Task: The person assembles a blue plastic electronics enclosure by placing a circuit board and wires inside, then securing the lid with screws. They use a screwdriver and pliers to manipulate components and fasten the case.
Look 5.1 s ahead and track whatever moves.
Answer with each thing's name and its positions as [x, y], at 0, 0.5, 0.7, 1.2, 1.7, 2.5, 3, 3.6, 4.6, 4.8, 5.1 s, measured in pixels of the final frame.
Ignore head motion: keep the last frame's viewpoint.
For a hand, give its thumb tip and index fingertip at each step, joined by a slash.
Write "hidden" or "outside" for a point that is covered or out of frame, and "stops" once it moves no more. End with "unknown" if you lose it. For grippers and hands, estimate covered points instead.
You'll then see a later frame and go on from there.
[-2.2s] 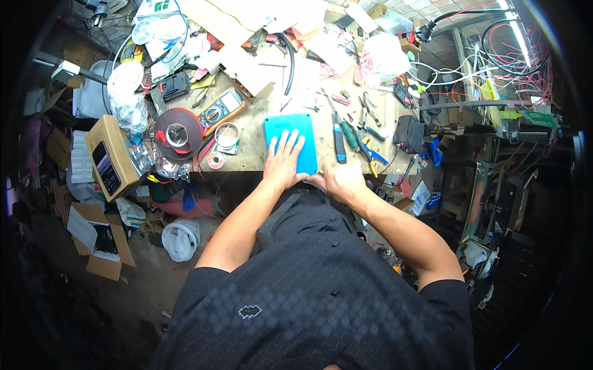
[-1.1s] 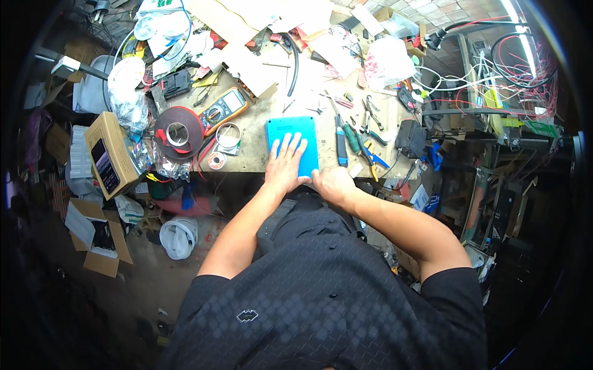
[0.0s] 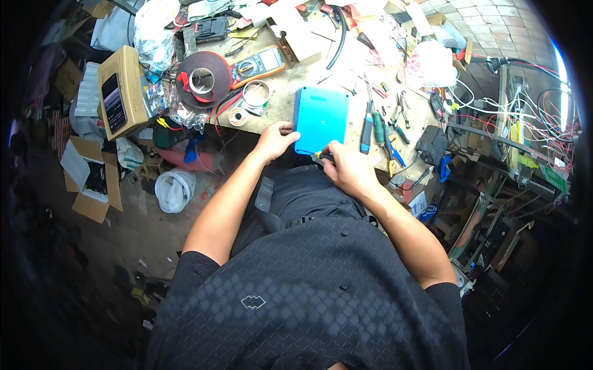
small yellow and black screwdriver: [322, 155] hidden hidden hidden hidden hidden hidden hidden hidden hidden [301, 153]
left hand: [299, 136]/[291, 123] [300, 133]/[292, 144] [302, 132]/[292, 147] [305, 130]/[299, 146] [307, 132]/[297, 142] [306, 132]/[297, 144] [304, 131]/[295, 142] [304, 132]/[294, 144] [304, 132]/[291, 141] stops
right hand: [324, 162]/[330, 154] [307, 161]/[309, 159] [302, 161]/[302, 157] [305, 155]/[307, 150] [304, 159]/[310, 156] [304, 168]/[308, 165] [299, 163]/[300, 155] [294, 160]/[297, 151] [303, 162]/[310, 159] [294, 164]/[306, 160] [299, 160]/[313, 155]

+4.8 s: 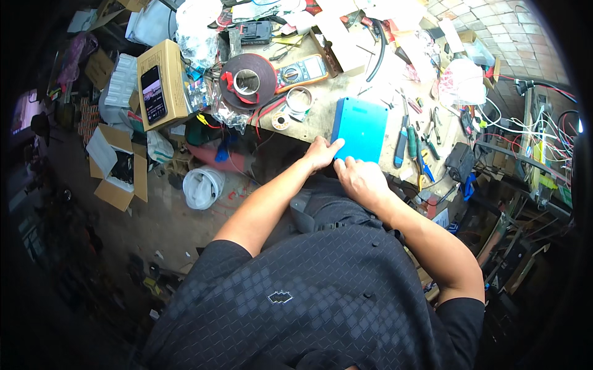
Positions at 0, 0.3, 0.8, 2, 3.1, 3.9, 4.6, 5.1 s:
small yellow and black screwdriver: hidden [340, 161] hidden [343, 159] [338, 159] hidden hidden [385, 133]
left hand: [342, 142]/[328, 149] [341, 141]/[328, 148] [343, 141]/[328, 149] [344, 140]/[330, 148] [339, 139]/[327, 150] [343, 141]/[327, 149] [352, 147]/[331, 120] [339, 131]/[334, 126]
right hand: [333, 172]/[345, 168] [338, 168]/[352, 164] [333, 173]/[348, 167] [335, 169]/[352, 167] [337, 165]/[346, 165] [340, 160]/[344, 157] [380, 128]/[387, 125] [357, 131]/[371, 120]

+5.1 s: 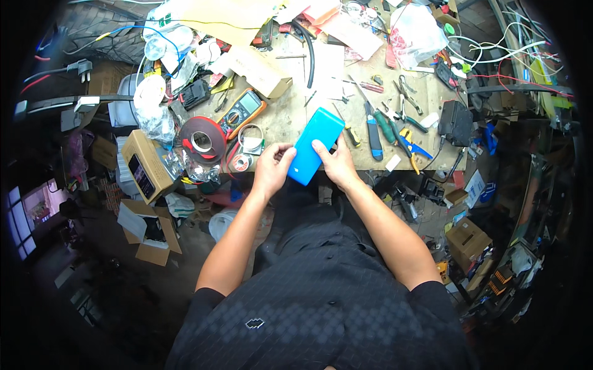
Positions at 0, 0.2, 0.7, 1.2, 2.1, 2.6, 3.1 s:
blue plastic enclosure: [315, 146] [313, 145] [312, 148] [313, 150] [318, 133] [321, 157] [313, 157]
left hand: [294, 151]/[291, 147] [289, 145]/[294, 147] [304, 116]/[310, 117] [305, 118]/[312, 119] [299, 138]/[298, 114] [308, 166]/[296, 137] [299, 160]/[287, 137]
right hand: [313, 143]/[331, 124] [314, 142]/[332, 125] [331, 120]/[342, 125] [332, 125]/[345, 127] [326, 156]/[336, 118] [317, 175]/[338, 134] [313, 167]/[329, 135]

